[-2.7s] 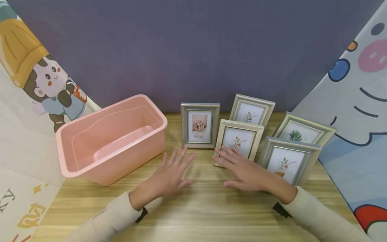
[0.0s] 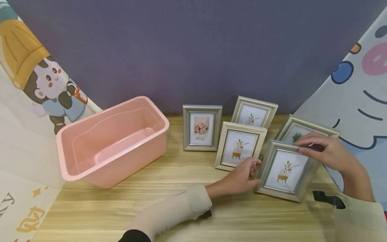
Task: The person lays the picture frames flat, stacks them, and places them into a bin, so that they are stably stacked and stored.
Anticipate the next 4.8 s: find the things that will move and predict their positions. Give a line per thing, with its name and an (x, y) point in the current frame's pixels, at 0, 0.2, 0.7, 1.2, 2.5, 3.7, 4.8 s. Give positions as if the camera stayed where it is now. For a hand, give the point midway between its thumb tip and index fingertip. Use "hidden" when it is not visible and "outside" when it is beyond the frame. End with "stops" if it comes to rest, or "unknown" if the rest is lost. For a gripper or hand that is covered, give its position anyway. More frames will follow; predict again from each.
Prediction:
silver picture frame with potted plant print: (285, 170) (285, 170) (285, 170) (285, 170) (293, 175) (269, 171) (224, 162)
left hand: (264, 173) (265, 173) (268, 171) (268, 165) (276, 167) (257, 159) (226, 150)
right hand: (303, 150) (303, 150) (302, 150) (303, 150) (312, 150) (306, 157) (261, 158)

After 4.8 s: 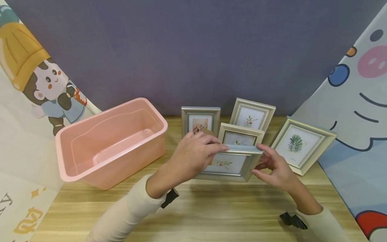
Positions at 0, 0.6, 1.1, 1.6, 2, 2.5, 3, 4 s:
left hand: (224, 151) (222, 151) (209, 150) (196, 148) (191, 141) (191, 141) (195, 139) (189, 150)

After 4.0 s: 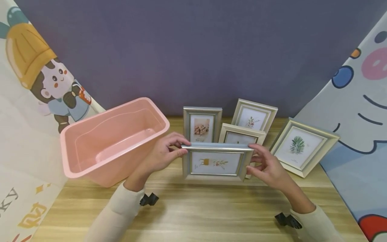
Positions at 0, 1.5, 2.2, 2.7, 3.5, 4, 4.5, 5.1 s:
silver picture frame with potted plant print: (216, 162) (204, 185) (203, 194) (202, 197) stops
left hand: (190, 150) (182, 165) (182, 173) (182, 176) (182, 178) (183, 177) (188, 163) (203, 157)
right hand: (251, 158) (232, 168) (230, 176) (228, 178) (227, 180) (228, 179) (233, 167) (248, 150)

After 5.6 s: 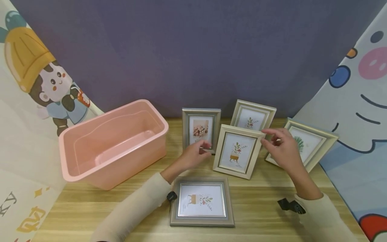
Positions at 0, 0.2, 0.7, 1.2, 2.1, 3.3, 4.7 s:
cream picture frame with potted plant print: (237, 151) (237, 151) (237, 151) (237, 151) (238, 147) (238, 146) (223, 150)
left hand: (213, 150) (217, 149) (220, 149) (220, 150) (220, 146) (222, 136) (219, 136)
right hand: (264, 136) (265, 135) (263, 138) (263, 139) (263, 135) (270, 138) (253, 161)

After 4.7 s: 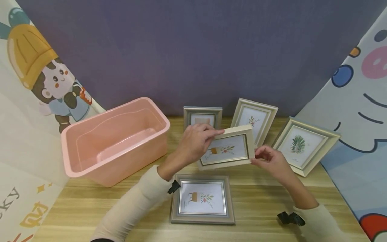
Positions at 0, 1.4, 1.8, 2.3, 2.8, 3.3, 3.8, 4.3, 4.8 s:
cream picture frame with potted plant print: (225, 149) (222, 153) (221, 155) (222, 154) (222, 154) (221, 154) (220, 154) (219, 158) (219, 158)
left hand: (221, 134) (220, 142) (219, 145) (221, 145) (212, 141) (201, 140) (200, 137) stops
right hand: (255, 160) (252, 146) (250, 148) (251, 149) (254, 149) (255, 150) (255, 152) stops

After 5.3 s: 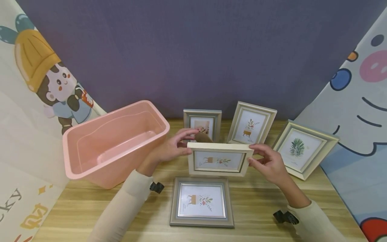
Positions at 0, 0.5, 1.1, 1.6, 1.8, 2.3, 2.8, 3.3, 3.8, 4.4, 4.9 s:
cream picture frame with potted plant print: (218, 159) (217, 159) (217, 160) (215, 162) (213, 164) (207, 172) (205, 180) (204, 188) (202, 194) (201, 196) (201, 197)
left hand: (199, 141) (195, 146) (193, 150) (192, 149) (191, 147) (187, 149) (184, 158) (182, 168) (182, 173) (181, 176) (181, 177)
right hand: (252, 156) (250, 156) (250, 156) (248, 155) (245, 155) (239, 157) (233, 162) (229, 170) (227, 176) (225, 178) (225, 179)

